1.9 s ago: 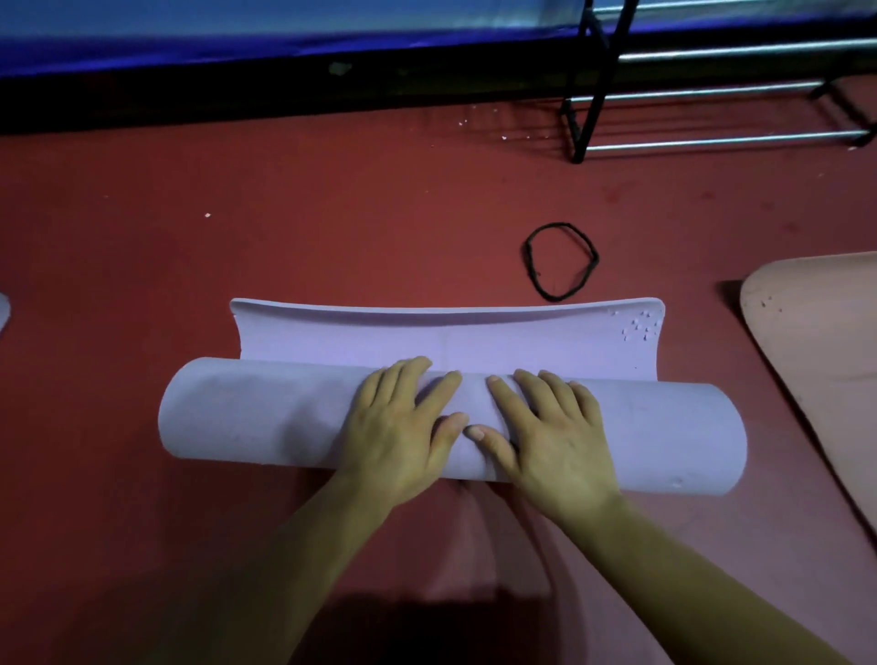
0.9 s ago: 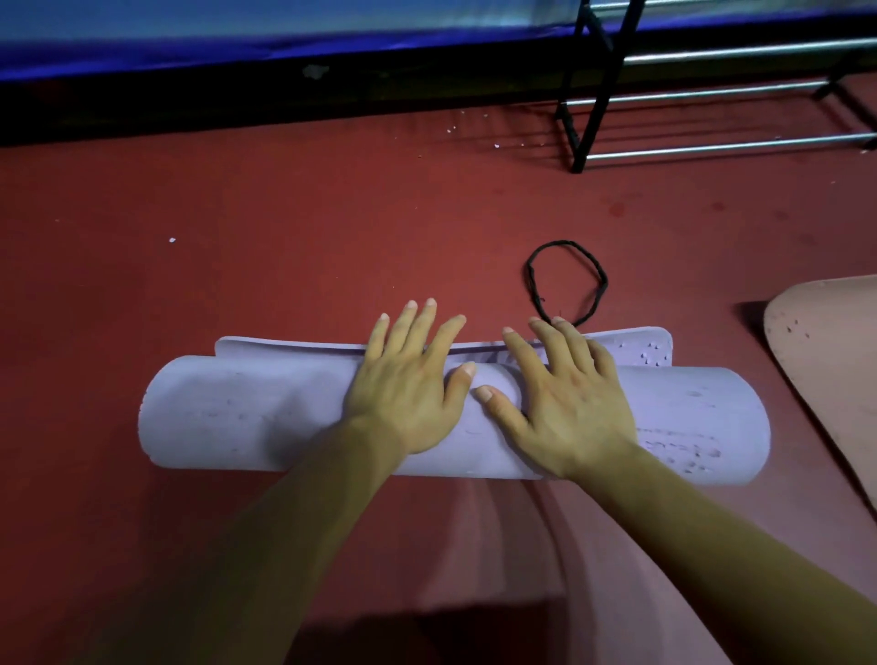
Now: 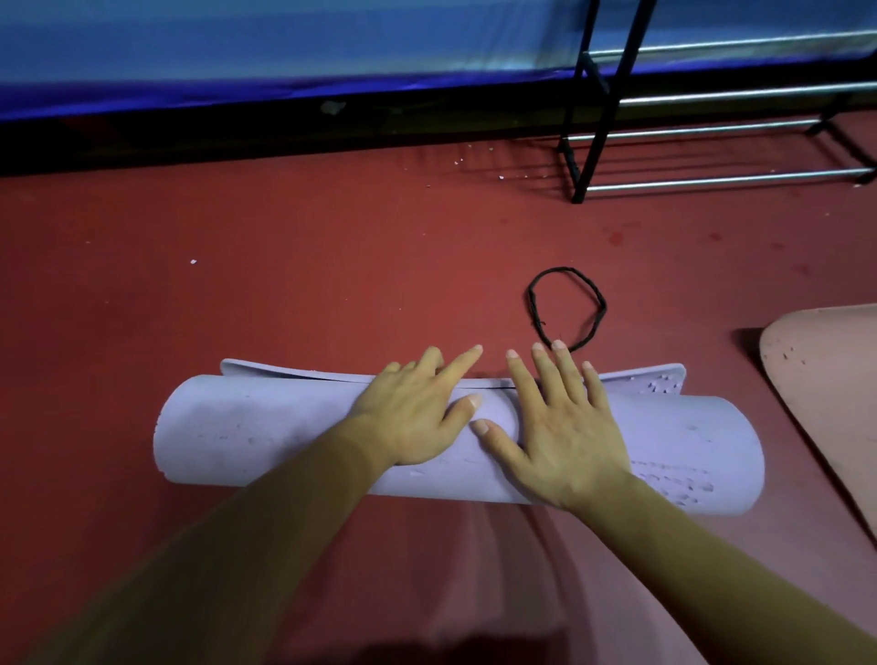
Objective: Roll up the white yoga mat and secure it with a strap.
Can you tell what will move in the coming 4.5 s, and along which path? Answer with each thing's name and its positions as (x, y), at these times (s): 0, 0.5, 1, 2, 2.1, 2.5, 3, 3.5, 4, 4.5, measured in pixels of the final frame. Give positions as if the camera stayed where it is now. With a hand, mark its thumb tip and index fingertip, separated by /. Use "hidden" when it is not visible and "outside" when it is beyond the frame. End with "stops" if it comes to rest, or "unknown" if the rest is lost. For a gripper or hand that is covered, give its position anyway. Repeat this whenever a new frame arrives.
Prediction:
white (pale lavender) yoga mat: (459, 441) (461, 459) (441, 432) (462, 392) (468, 387) (472, 377) (488, 389) (436, 431) (447, 452) (506, 476)
black elastic loop strap: (566, 310) (566, 310) (566, 310) (566, 310) (566, 310) (573, 304) (578, 350) (593, 408) (613, 417) (637, 444)
left hand: (472, 396)/(478, 344) (485, 433)/(467, 402) (525, 379)/(509, 385) (514, 298)/(507, 278) (518, 295)/(506, 272) (525, 290)/(509, 260) (551, 312)/(536, 277) (557, 396)/(534, 378) (561, 425)/(552, 401) (683, 443)/(631, 405)
right hand: (482, 417)/(516, 353) (489, 463)/(531, 409) (550, 366)/(551, 367) (537, 305)/(555, 309) (531, 306)/(551, 310) (547, 313)/(552, 316) (608, 348)/(610, 365) (642, 418)/(646, 415) (703, 451)/(711, 461) (707, 474)/(716, 481)

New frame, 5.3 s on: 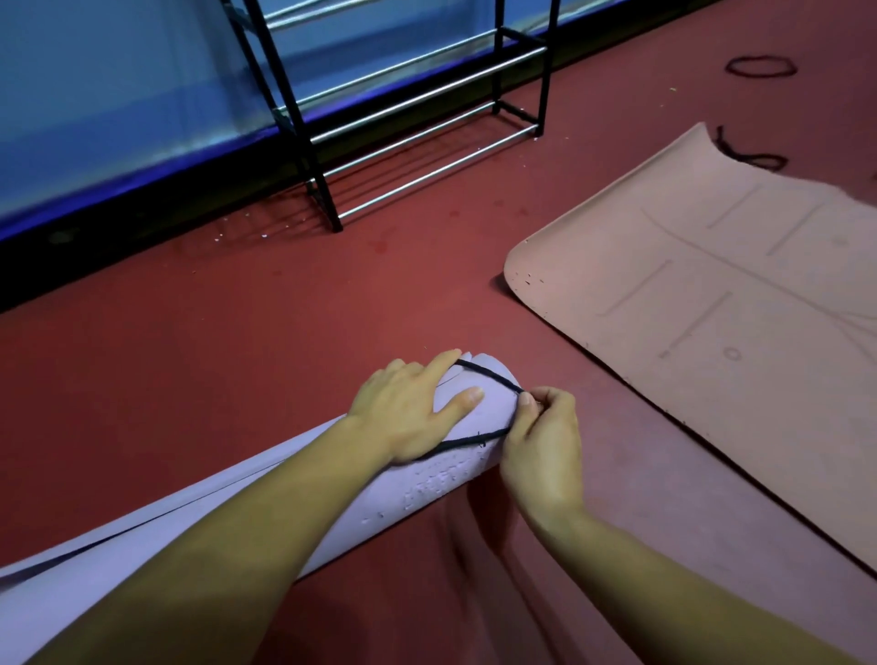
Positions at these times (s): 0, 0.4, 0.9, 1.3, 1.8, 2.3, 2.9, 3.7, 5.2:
white (pale lavender) yoga mat: (329, 494) (317, 493) outside hidden hidden hidden hidden hidden hidden
black elastic loop strap: (470, 407) (468, 412) outside hidden hidden hidden hidden hidden hidden
left hand: (473, 392)/(459, 351) (487, 372)/(428, 358) outside unknown
right hand: (529, 394)/(526, 400) (539, 384)/(528, 405) outside unknown

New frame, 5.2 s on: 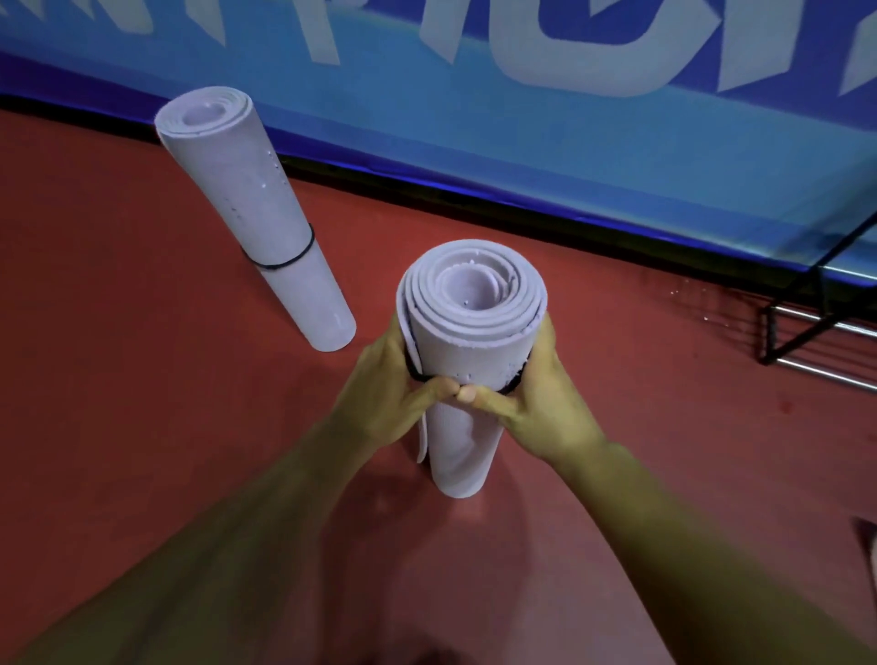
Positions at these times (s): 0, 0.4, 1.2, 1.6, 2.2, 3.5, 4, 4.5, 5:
white (pale lavender) yoga mat: (466, 377) (463, 401) (447, 434) (445, 439) (441, 446) (457, 424) stops
black elastic loop strap: (466, 384) (472, 373) (463, 371) (463, 383) (459, 392) (469, 390) (469, 409) (468, 418) (465, 425)
left hand: (467, 367)/(427, 292) (462, 364)/(426, 291) (446, 382)/(409, 310) (439, 388)/(412, 318) (434, 410)/(393, 329) (445, 391)/(418, 329) (453, 403)/(426, 336) (451, 418)/(424, 350) (450, 420)/(413, 365)
right hand: (454, 387)/(515, 293) (461, 380)/(517, 309) (453, 398)/(514, 327) (443, 404)/(500, 344) (436, 412)/(527, 343) (453, 411)/(530, 353) (461, 412)/(508, 363) (457, 425)/(499, 381) (449, 433)/(501, 380)

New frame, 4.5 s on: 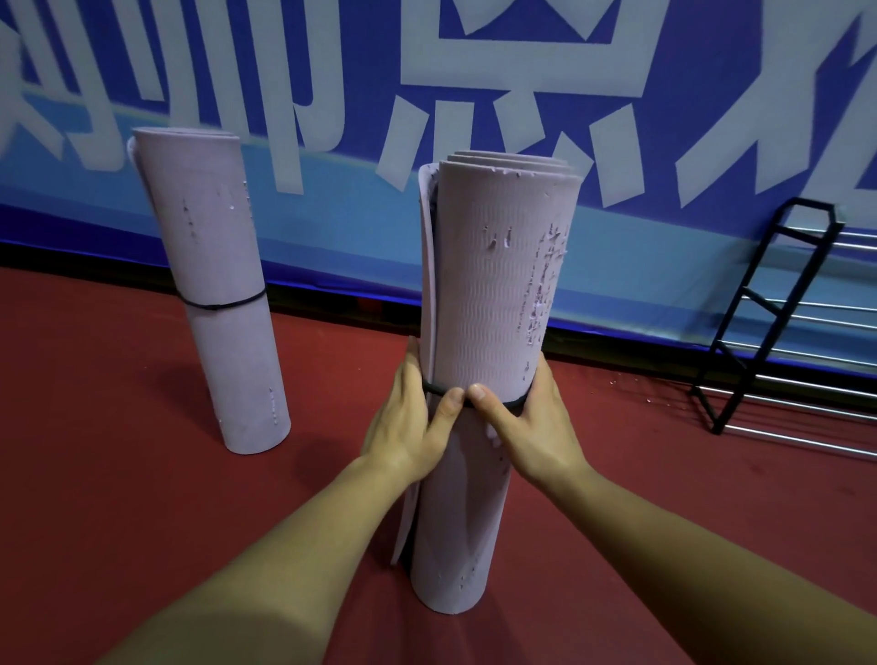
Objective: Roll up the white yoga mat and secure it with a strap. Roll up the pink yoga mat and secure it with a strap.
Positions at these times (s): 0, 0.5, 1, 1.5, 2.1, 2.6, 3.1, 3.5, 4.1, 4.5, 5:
white (pale lavender) yoga mat: (474, 391) (475, 389) (474, 392) (472, 390) (473, 372) (469, 378) (472, 377) (463, 385) stops
black elastic loop strap: (476, 399) (474, 407) (474, 418) (472, 421) (470, 411) stops
left hand: (459, 389)/(412, 335) (456, 396)/(405, 334) (459, 401)/(407, 342) (457, 413)/(408, 350) (458, 398)/(410, 339) (455, 397)/(410, 341) (459, 395)/(410, 338) (439, 449)/(392, 412) (503, 588)/(485, 560) (669, 605)/(622, 552) outside
right hand: (471, 384)/(509, 341) (460, 404)/(508, 349) (462, 418)/(505, 358) (466, 425)/(501, 373) (462, 408)/(500, 353) (458, 408)/(495, 361) (466, 401)/(508, 347) (498, 423)/(534, 384) (539, 569)/(554, 530) (736, 647)/(732, 597) outside

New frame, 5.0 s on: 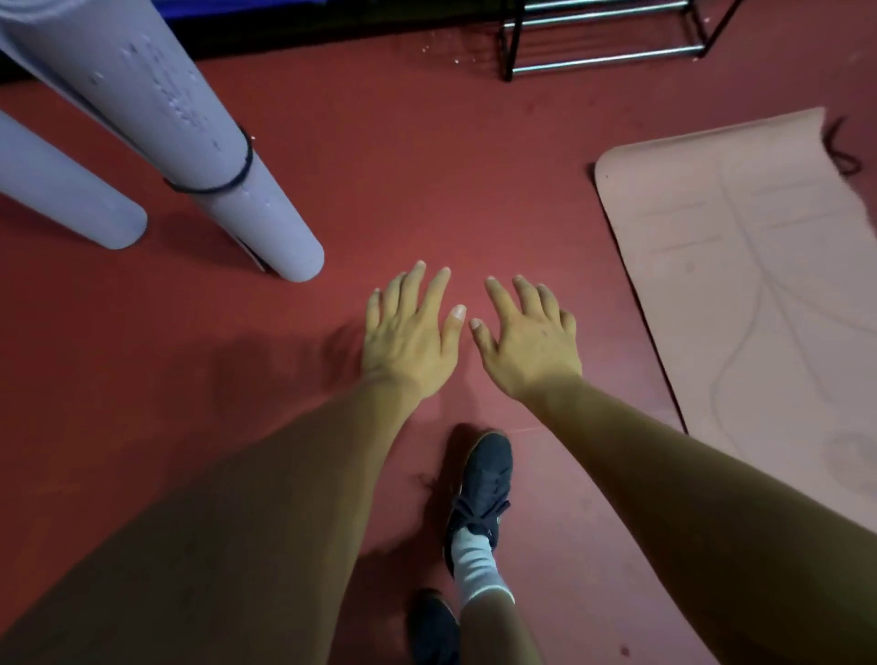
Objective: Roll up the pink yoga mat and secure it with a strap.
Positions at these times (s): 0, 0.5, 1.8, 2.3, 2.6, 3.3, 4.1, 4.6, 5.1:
pink yoga mat: (767, 302) (767, 302) (767, 302) (767, 302) (767, 302) outside outside outside outside
left hand: (452, 310)/(440, 270) (686, 514)/(646, 446) outside outside outside outside outside outside outside
right hand: (476, 317)/(492, 276) (706, 508)/(699, 448) outside outside outside outside outside outside outside

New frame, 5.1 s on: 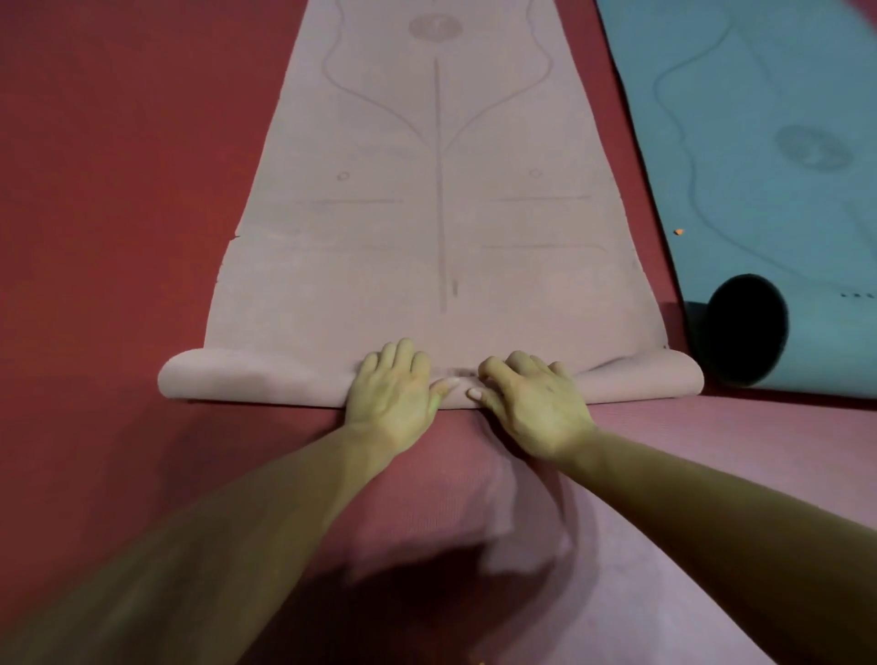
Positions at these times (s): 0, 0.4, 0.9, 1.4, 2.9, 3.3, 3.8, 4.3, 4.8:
pink yoga mat: (438, 199) (439, 199) (439, 194) (438, 190) stops
left hand: (447, 378)/(412, 372) (448, 365)/(414, 358) (441, 383)/(420, 372) (441, 365)/(425, 343) (439, 372)/(428, 356) (439, 360)/(428, 350) (445, 355)/(437, 339) (437, 344)/(436, 325) (441, 337)/(435, 319)
right hand: (475, 388)/(490, 383) (471, 405)/(477, 383) (474, 380)/(472, 363) (478, 366)/(479, 350) (468, 370)/(466, 349) (465, 373)/(472, 349) (464, 371)/(473, 342) (473, 357)/(480, 330) (467, 339)/(476, 325)

